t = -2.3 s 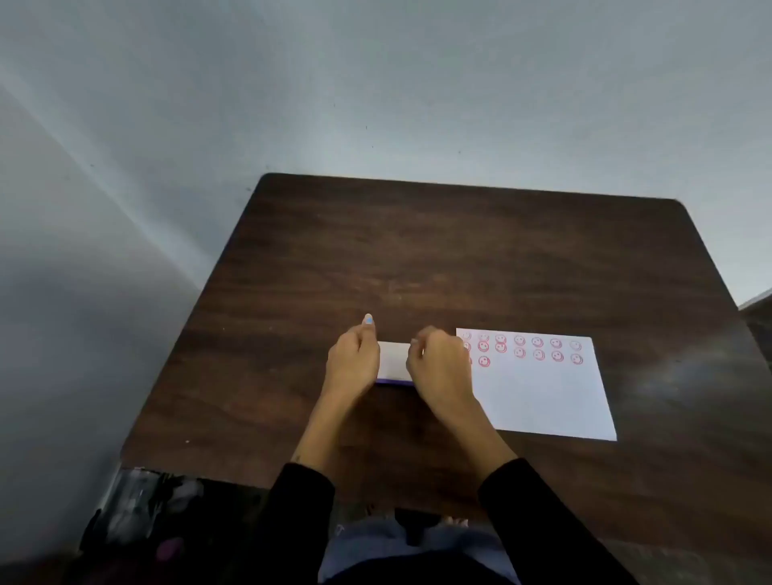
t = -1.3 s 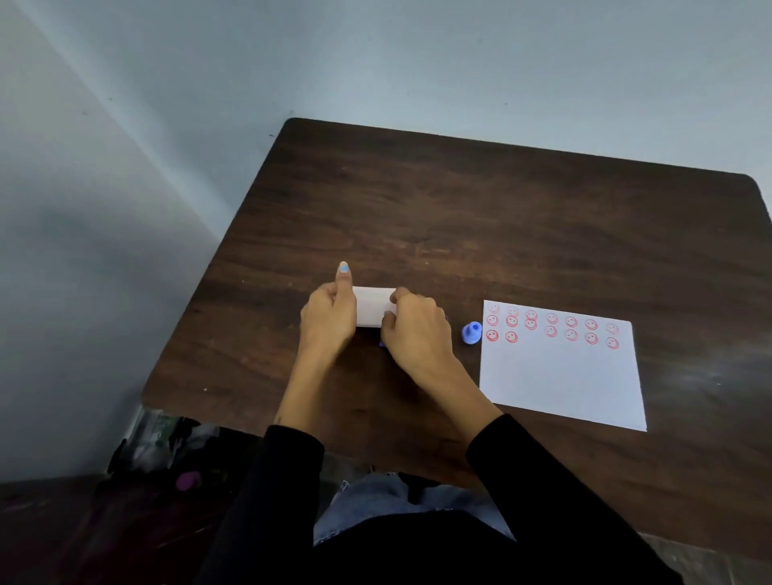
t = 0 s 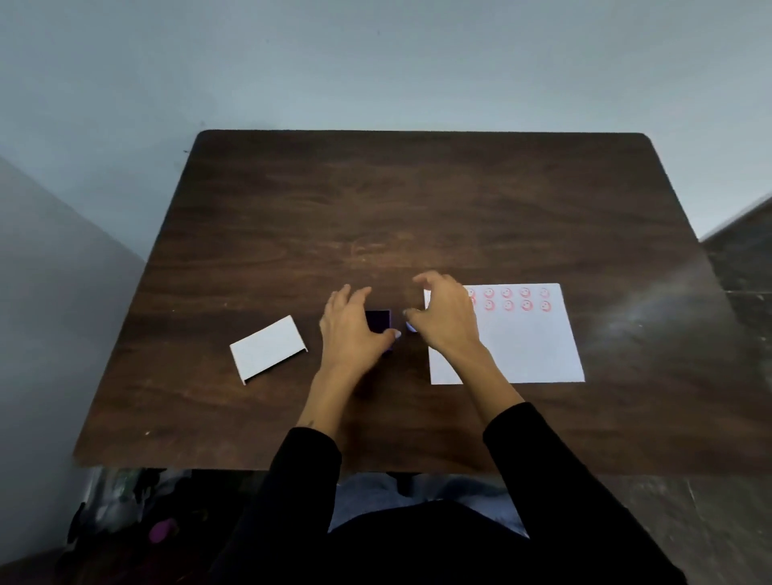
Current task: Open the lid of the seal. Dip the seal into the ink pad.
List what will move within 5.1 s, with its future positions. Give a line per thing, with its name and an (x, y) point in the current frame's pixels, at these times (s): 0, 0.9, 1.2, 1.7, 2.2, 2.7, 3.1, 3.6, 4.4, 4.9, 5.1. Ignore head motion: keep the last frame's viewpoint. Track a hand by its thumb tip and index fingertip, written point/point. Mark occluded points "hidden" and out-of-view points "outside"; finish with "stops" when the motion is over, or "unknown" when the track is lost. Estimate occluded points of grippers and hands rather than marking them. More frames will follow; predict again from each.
blue seal stamp: (411, 323) (414, 310) (414, 312) (412, 314) (416, 306) (417, 293) (393, 283) (365, 315) (359, 329) stops
left hand: (395, 327)/(364, 282) (414, 324)/(401, 313) (413, 325)/(400, 314) (411, 326)/(401, 314) (413, 332)/(405, 318) (419, 344)/(382, 294) (372, 354)/(320, 299) (381, 351)/(320, 294) (376, 352)/(321, 311) stops
right hand: (408, 308)/(416, 278) (402, 306)/(416, 302) (406, 308)/(414, 299) (408, 316)/(405, 292) (423, 312)/(406, 286) (420, 295)/(415, 273) (399, 281)/(388, 275) (367, 311)/(364, 295) (362, 326)/(355, 310) stops

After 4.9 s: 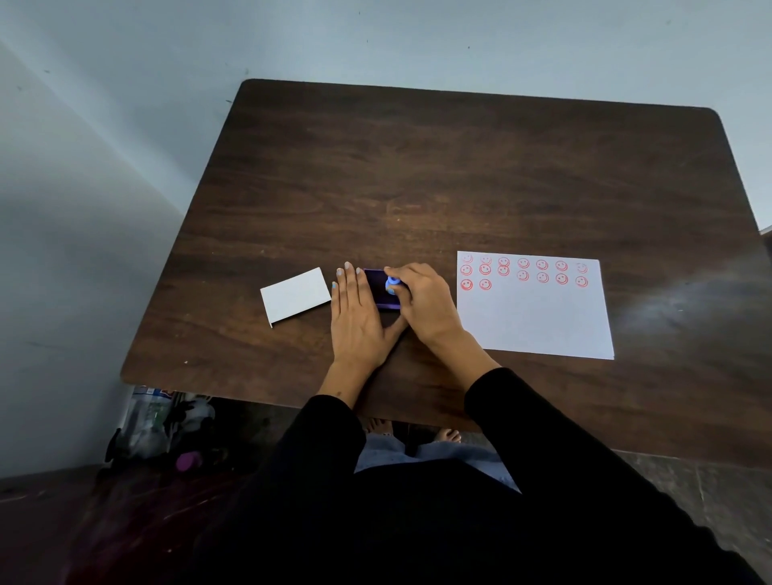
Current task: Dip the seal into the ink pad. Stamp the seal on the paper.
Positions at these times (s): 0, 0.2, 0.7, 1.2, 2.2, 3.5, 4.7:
blue seal stamp: (392, 286) (392, 284) (392, 285) (393, 284) (391, 284) (539, 266) (507, 282)
left hand: (405, 310)/(354, 270) (405, 310)/(355, 271) (405, 309)/(354, 270) (405, 310)/(354, 269) (404, 311)/(354, 270) (473, 301)/(459, 249) (476, 312)/(467, 248)
right hand: (396, 283)/(390, 267) (393, 283)/(391, 269) (395, 285)/(391, 270) (394, 284)/(392, 273) (392, 286)/(391, 274) (544, 259)/(539, 261) (498, 284)/(513, 275)

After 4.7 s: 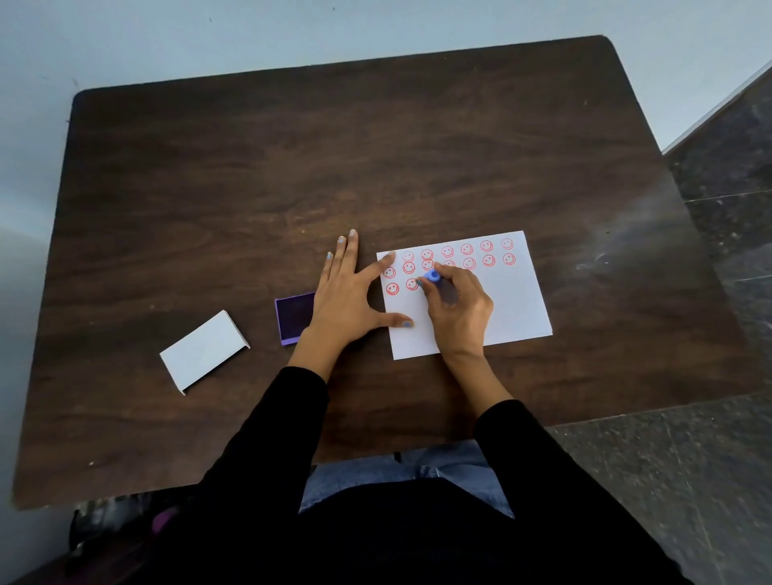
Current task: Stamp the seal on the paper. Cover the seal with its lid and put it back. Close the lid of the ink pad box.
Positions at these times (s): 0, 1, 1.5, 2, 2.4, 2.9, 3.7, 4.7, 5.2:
blue seal stamp: (432, 277) (433, 277) (548, 249) (594, 252) (614, 247) (359, 252) (342, 275) (369, 299) (369, 299)
round blue seal cap: (362, 305) (362, 305) (362, 305) (360, 309) (354, 280) (342, 272) (333, 283) hidden hidden
left hand: (409, 315)/(386, 246) (408, 313)/(388, 246) (395, 312)/(369, 251) (369, 323)/(356, 299) (361, 287)/(349, 273) (354, 277)/(343, 257) (339, 290)/(330, 268) (219, 271)/(240, 278) (152, 361)/(153, 370)
right hand: (423, 282)/(437, 268) (419, 280)/(438, 270) (549, 232)/(551, 246) (607, 240)/(597, 254) (628, 238)/(615, 248) (352, 254)/(359, 238) (333, 277)/(339, 267) (334, 286)/(332, 243) (226, 372)/(230, 322)

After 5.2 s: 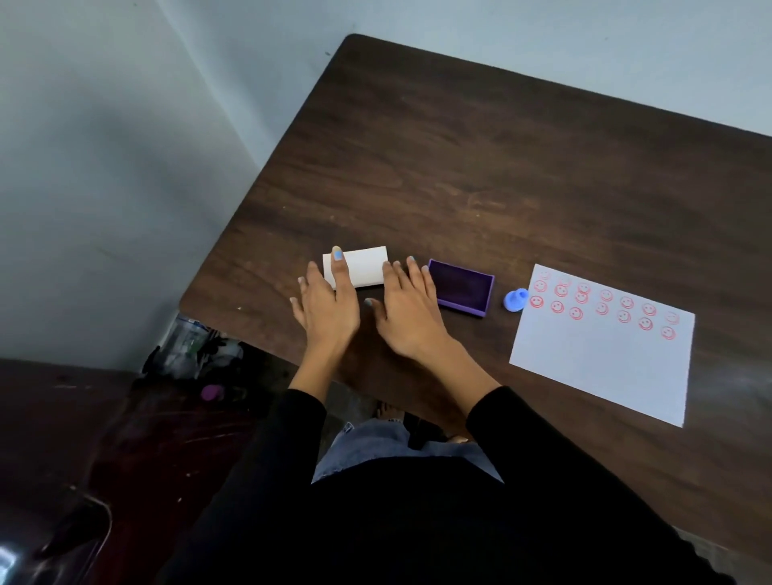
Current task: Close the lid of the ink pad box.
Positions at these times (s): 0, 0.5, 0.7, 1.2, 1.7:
white ink pad lid: (357, 268) (436, 262) (453, 272) (458, 284) (455, 287)
left hand: (332, 254)/(314, 264) (405, 269)/(391, 241) (424, 277)/(412, 250) (429, 286)/(420, 260) (427, 290)/(417, 264)
right hand: (370, 295)/(389, 257) (459, 287)/(467, 266) (477, 297)/(487, 277) (484, 306)/(496, 289) (472, 313)/(491, 291)

